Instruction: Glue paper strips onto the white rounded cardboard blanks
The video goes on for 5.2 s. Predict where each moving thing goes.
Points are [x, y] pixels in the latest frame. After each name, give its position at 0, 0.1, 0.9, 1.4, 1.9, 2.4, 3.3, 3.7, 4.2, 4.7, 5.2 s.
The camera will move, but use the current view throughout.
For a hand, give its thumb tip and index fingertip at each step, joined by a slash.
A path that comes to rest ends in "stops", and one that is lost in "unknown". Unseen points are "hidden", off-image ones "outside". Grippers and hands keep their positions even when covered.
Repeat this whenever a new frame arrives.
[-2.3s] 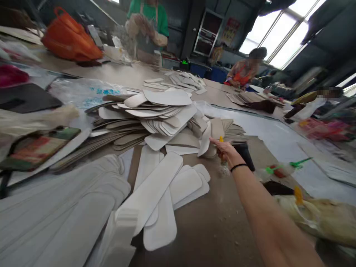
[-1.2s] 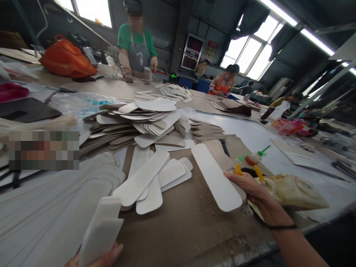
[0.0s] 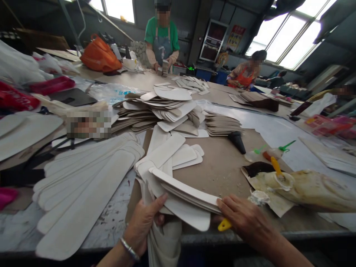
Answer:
yellow-handled glue brush: [239, 214] [239, 211] [217, 237] [237, 226] [254, 212] [228, 203] [214, 181] [206, 183] [207, 190] [210, 195] [211, 195]
bundle of paper strips: [156, 222] [154, 224] [120, 240] [129, 209] [135, 183] [141, 183] [137, 195] [136, 195] [145, 184] [165, 172] [161, 170]
stack of white rounded cardboard blanks: [185, 194] [186, 196] [187, 195] [187, 195] [187, 195] [187, 195] [187, 195] [187, 195] [184, 191] [192, 193] [192, 193]
white rounded cardboard blank: hidden hidden hidden hidden [187, 196] [182, 187] [184, 204] [178, 208] [178, 210] [186, 206] [186, 204]
left hand: [170, 193]/[163, 197] [169, 197]/[163, 203] [146, 224]/[138, 250] unknown
right hand: [218, 214]/[216, 205] [219, 211]/[217, 203] [192, 265]/[182, 244] [226, 223]/[207, 215] [243, 206]/[226, 199] [219, 199]/[207, 192] [197, 203]/[201, 187] [192, 203]/[193, 189] [189, 213]/[188, 189] [194, 217]/[194, 196] [195, 215]/[194, 190]

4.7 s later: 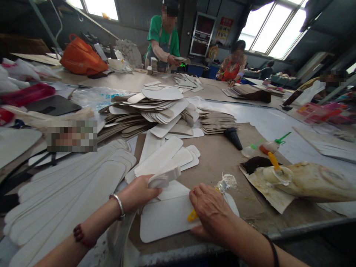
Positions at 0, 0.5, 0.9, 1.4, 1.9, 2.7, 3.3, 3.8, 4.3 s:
yellow-handled glue brush: [209, 200] [209, 200] [204, 193] [201, 197] [250, 201] [250, 205] [242, 201] [247, 213] [248, 223]
bundle of paper strips: [159, 182] [154, 180] [141, 187] [135, 203] [139, 199] [148, 198] [147, 201] [144, 213] [114, 222]
stack of white rounded cardboard blanks: [186, 206] [187, 205] [183, 206] [183, 212] [191, 213] [191, 213] [190, 217] [187, 210] [184, 218]
white rounded cardboard blank: [184, 215] [184, 213] [184, 211] [180, 219] [181, 217] [190, 215] [189, 219] [186, 218] [183, 225]
left hand: [161, 189]/[162, 190] [156, 192]/[156, 192] [151, 190]/[144, 199] [149, 215]/[141, 226] [151, 213]/[148, 218] [162, 210]/[145, 226] [160, 219]/[154, 223] [148, 230]/[148, 209] [137, 235]/[124, 244]
right hand: [193, 227]/[192, 203] [194, 224]/[191, 196] [191, 228]/[188, 196] [191, 228]/[186, 202] [236, 197]/[229, 194] [228, 192]/[233, 205] [222, 204]/[224, 194] [233, 212]/[219, 200] [237, 216]/[221, 208]

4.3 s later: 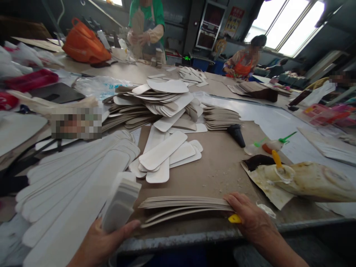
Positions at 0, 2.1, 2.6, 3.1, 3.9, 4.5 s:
yellow-handled glue brush: [248, 216] [298, 167] [301, 168] [328, 180] [196, 206] [188, 209]
bundle of paper strips: [120, 206] hidden hidden hidden [135, 198] [137, 198]
stack of white rounded cardboard blanks: [185, 208] [192, 202] stops
white rounded cardboard blank: [184, 214] [191, 199] stops
right hand: [237, 209]/[222, 201] [286, 163]/[290, 167] [295, 167]/[293, 169] [319, 171]/[319, 173] [195, 202]/[194, 201] [183, 205]/[182, 206]

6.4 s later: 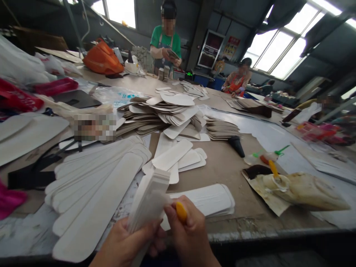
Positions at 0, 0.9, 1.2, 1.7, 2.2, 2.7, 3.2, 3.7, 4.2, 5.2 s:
yellow-handled glue brush: [180, 212] [204, 217] [254, 212] [189, 203] [182, 200] [185, 200] [233, 199] [228, 196] [236, 196] [239, 196]
bundle of paper strips: [147, 204] [164, 207] [143, 209] [146, 198] [148, 198] [152, 196] [148, 197] hidden hidden [141, 186]
white rounded cardboard blank: [197, 201] [197, 201] [197, 201] [197, 201] [197, 201] [197, 201] [197, 201] [197, 201] [190, 210] [192, 196]
thin paper strip: [159, 202] [177, 213] [242, 240] [204, 216] [191, 207] [194, 211] [188, 210] [188, 210] [190, 208] [192, 195]
left hand: [166, 218]/[164, 231] [183, 224]/[177, 230] [161, 222]/[154, 225] [161, 205]/[156, 211] [162, 206]/[157, 213] [165, 205]/[157, 216] [164, 207]/[153, 224] unknown
right hand: [168, 206]/[166, 220] [192, 202]/[186, 204] [239, 206]/[234, 214] [182, 214]/[193, 215] [178, 211]/[186, 208] [185, 211]/[188, 209] [224, 196]/[224, 199] [221, 194]/[221, 197] [227, 189]/[227, 196] [223, 185]/[224, 195]

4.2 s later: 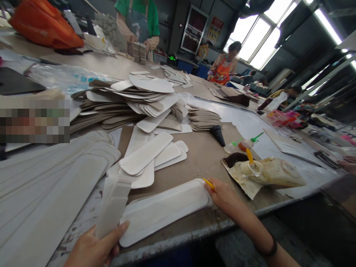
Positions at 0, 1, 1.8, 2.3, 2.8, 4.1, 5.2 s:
yellow-handled glue brush: [214, 188] [216, 192] [204, 146] [173, 154] [190, 158] [190, 206] [219, 199]
bundle of paper strips: hidden [92, 202] [92, 159] [96, 156] hidden [103, 213] [114, 208]
white rounded cardboard blank: [167, 211] [161, 201] [156, 151] [155, 139] [157, 143] [151, 152] [151, 152]
thin paper strip: [167, 210] [170, 201] [161, 154] [157, 142] [157, 145] [151, 152] [151, 152]
right hand: [206, 183]/[206, 189] [200, 182]/[202, 191] [189, 133]/[196, 141] [148, 153]/[162, 162] [175, 140]/[176, 152] [203, 185]/[181, 196] [209, 191]/[210, 196]

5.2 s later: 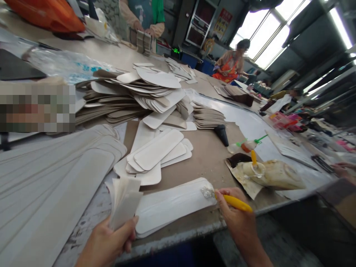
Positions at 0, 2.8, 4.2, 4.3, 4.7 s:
yellow-handled glue brush: [227, 200] hidden [217, 198] [212, 198] [209, 199]
bundle of paper strips: [123, 204] [115, 207] [128, 198] stops
left hand: [143, 213]/[132, 237] [136, 213]/[130, 219] [143, 207]/[130, 224] [143, 206]/[127, 226] [144, 205]/[129, 227]

